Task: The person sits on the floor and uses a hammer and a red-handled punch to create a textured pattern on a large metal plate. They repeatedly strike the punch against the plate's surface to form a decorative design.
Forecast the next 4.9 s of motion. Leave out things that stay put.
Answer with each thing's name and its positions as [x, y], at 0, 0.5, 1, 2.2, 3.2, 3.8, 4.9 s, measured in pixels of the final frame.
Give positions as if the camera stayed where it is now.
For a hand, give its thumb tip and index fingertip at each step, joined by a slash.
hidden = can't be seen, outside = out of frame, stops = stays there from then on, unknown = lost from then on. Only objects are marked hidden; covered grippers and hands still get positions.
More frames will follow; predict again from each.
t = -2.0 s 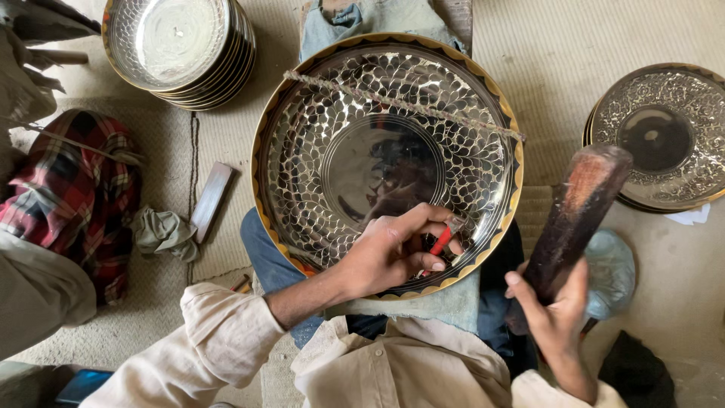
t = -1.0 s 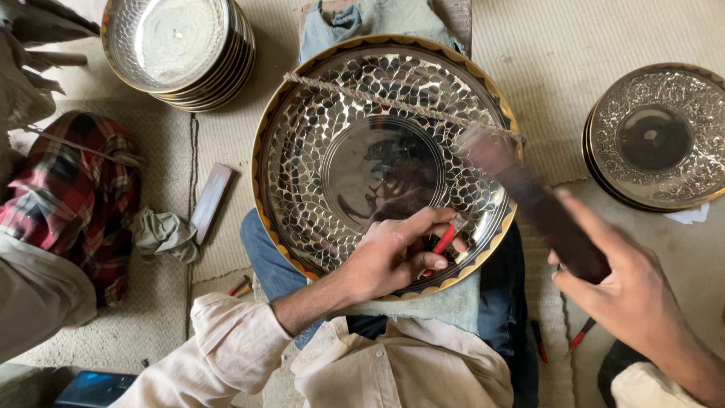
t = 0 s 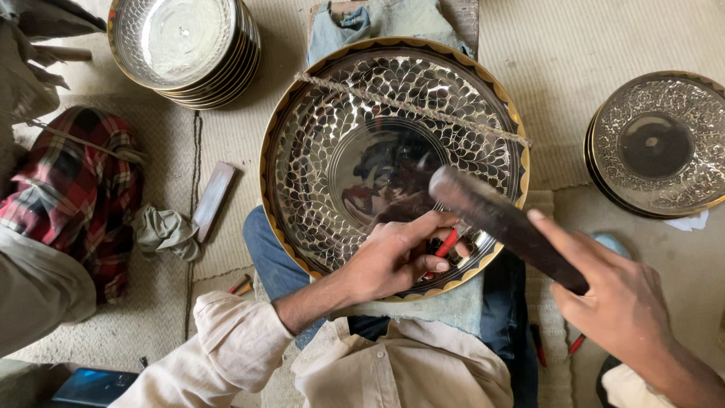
dark wooden mallet stick: [515, 232] [552, 214] [513, 236] [543, 229] [658, 281] [598, 229] [592, 225]
left hand: [437, 262]/[465, 215] [445, 264]/[463, 221] [443, 266]/[461, 229] [436, 270]/[459, 230] [450, 276]/[473, 239] stops
right hand: [559, 288]/[550, 221] [545, 287]/[568, 203] [562, 292]/[550, 223] [558, 289]/[570, 218] [581, 294]/[699, 259] [552, 287]/[598, 212] [554, 287]/[593, 225]

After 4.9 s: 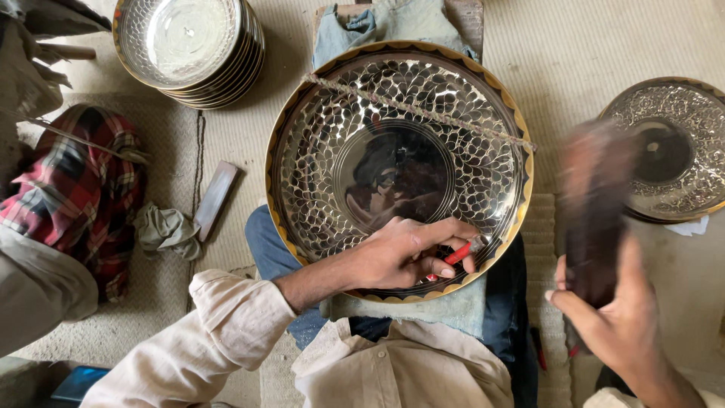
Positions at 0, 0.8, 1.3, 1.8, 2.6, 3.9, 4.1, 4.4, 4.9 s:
dark wooden mallet stick: [594, 227] [524, 244] [581, 246] [560, 218] [570, 218] [545, 215] [536, 219] [599, 202] [560, 212]
red-handled punch: [458, 254] [452, 239] [453, 248] [455, 244] [455, 239] stops
left hand: [453, 273]/[477, 237] [454, 257]/[476, 222] [453, 270]/[472, 228] [454, 268]/[469, 226] [454, 260]/[473, 220] stops
right hand: [556, 288]/[595, 227] [526, 299]/[552, 235] [520, 290]/[575, 257] [540, 286]/[582, 215] [545, 263]/[602, 204] [547, 275]/[571, 195] [550, 273]/[571, 196] [550, 269]/[575, 214] [551, 271]/[561, 204]

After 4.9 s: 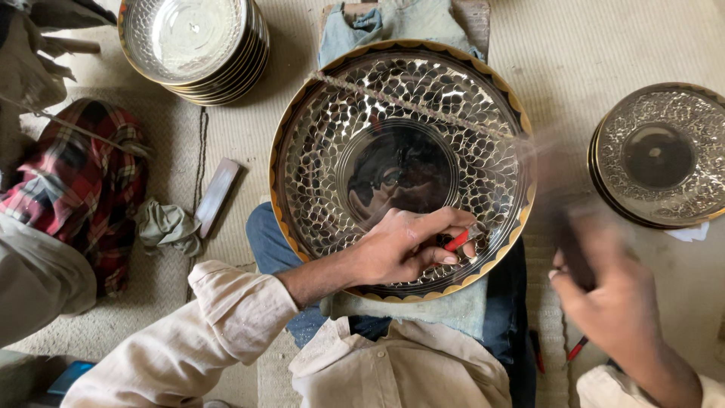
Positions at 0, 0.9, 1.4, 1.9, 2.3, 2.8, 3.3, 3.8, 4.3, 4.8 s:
dark wooden mallet stick: [561, 215] [660, 307] [563, 196] [514, 225] [513, 219] [539, 209] [580, 185] [633, 202] [507, 222] [561, 204]
left hand: [452, 259]/[472, 223] [451, 258]/[466, 218] [449, 252]/[468, 216] [444, 250]/[464, 214] [442, 248]/[462, 214] stops
right hand: [551, 275]/[561, 208] [596, 285]/[683, 274] [547, 273]/[565, 203] [549, 271]/[553, 207] [548, 263]/[568, 216] [549, 267]/[570, 191] [539, 268]/[568, 194] [552, 253]/[617, 205] [554, 264]/[574, 190] [564, 272]/[571, 197]

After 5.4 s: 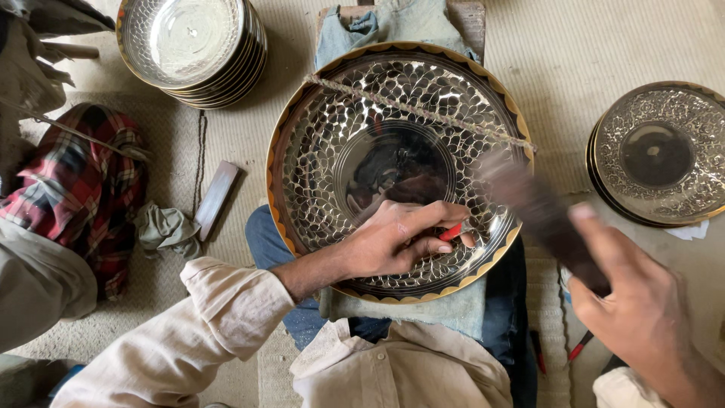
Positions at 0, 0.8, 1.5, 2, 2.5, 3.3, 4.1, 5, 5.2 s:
dark wooden mallet stick: [546, 224] [558, 213] [555, 194] [563, 171] [514, 210] [553, 173] [513, 207] [506, 213] [500, 214]
red-handled punch: [451, 232] [440, 213] [447, 218] [446, 214] [445, 217] [447, 217] [443, 222] stops
left hand: [448, 248]/[469, 213] [439, 230]/[447, 188] [451, 235]/[462, 194] [446, 230]/[456, 191] [448, 236]/[462, 200] [441, 231]/[460, 192] [443, 237]/[459, 201] [448, 242]/[464, 204] [447, 243]/[463, 206]
right hand: [572, 274]/[586, 204] [542, 254]/[596, 203] [560, 253]/[570, 181] [556, 250]/[562, 169] [559, 250]/[547, 177] [557, 241]/[558, 161] [557, 240]/[568, 164] [545, 255]/[539, 188] [541, 251]/[554, 180]

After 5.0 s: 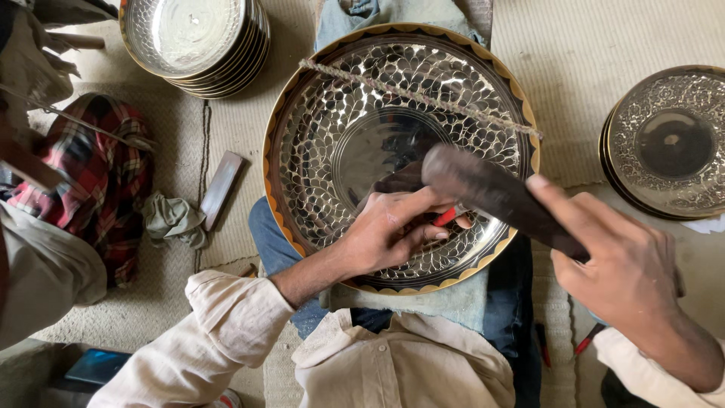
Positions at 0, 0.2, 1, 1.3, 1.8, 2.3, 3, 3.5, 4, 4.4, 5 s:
dark wooden mallet stick: [512, 204] [506, 205] [587, 167] [516, 207] [595, 249] [663, 303] [545, 194] [611, 166] [562, 196] [670, 185] [627, 185]
red-handled punch: [445, 216] [446, 216] [447, 218] [444, 218] [441, 197] [454, 213] [456, 212] [458, 214] [453, 195] [455, 202] [466, 207]
left hand: [449, 235]/[466, 194] [448, 235]/[465, 197] [446, 233]/[465, 196] [443, 233]/[465, 198] [439, 217]/[453, 174] [447, 229]/[470, 193] [450, 228]/[474, 191] [449, 227]/[475, 192] [448, 214]/[466, 171] [442, 213]/[474, 180] [450, 222]/[485, 187]
right hand: [553, 249]/[547, 178] [549, 244]/[563, 169] [553, 247]/[612, 159] [555, 251]/[556, 189] [510, 271]/[556, 253] [620, 277]/[667, 279] [557, 250]/[575, 179] [565, 250]/[595, 178] [563, 246]/[607, 187] [604, 243]/[683, 197] [567, 246]/[609, 192]

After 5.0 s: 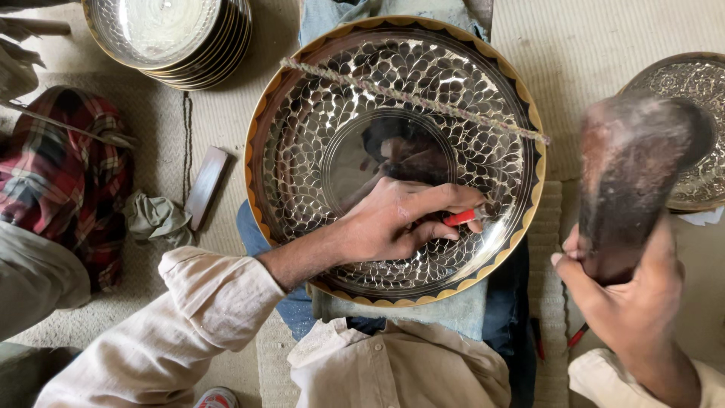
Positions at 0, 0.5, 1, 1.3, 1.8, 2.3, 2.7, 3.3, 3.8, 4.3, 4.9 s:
dark wooden mallet stick: [626, 190] [519, 209] [528, 202] [658, 198] [523, 205] [531, 201] [575, 186] [575, 179] [576, 182] [570, 202] [615, 233]
red-handled punch: [460, 218] [455, 217] [456, 217] [456, 214] [455, 218] [455, 215] [453, 214] [453, 215] [453, 215] [441, 206] [443, 235]
left hand: [444, 232]/[480, 198] [450, 236]/[473, 207] [447, 232]/[479, 193] [444, 226]/[474, 192] [439, 228]/[477, 200] [435, 225]/[479, 185] [439, 225]/[474, 191] [439, 226]/[471, 193] [444, 228]/[475, 190] [445, 221]/[457, 185] [445, 258]/[451, 212]
right hand: [563, 252]/[608, 197] [557, 250]/[586, 184] [564, 246]/[589, 180] [582, 235]/[606, 219] [565, 253]/[582, 176] [569, 248]/[592, 171] [577, 253]/[634, 172] [562, 249]/[591, 170] [565, 253]/[594, 188] [540, 261]/[592, 200] [530, 283]/[554, 264]

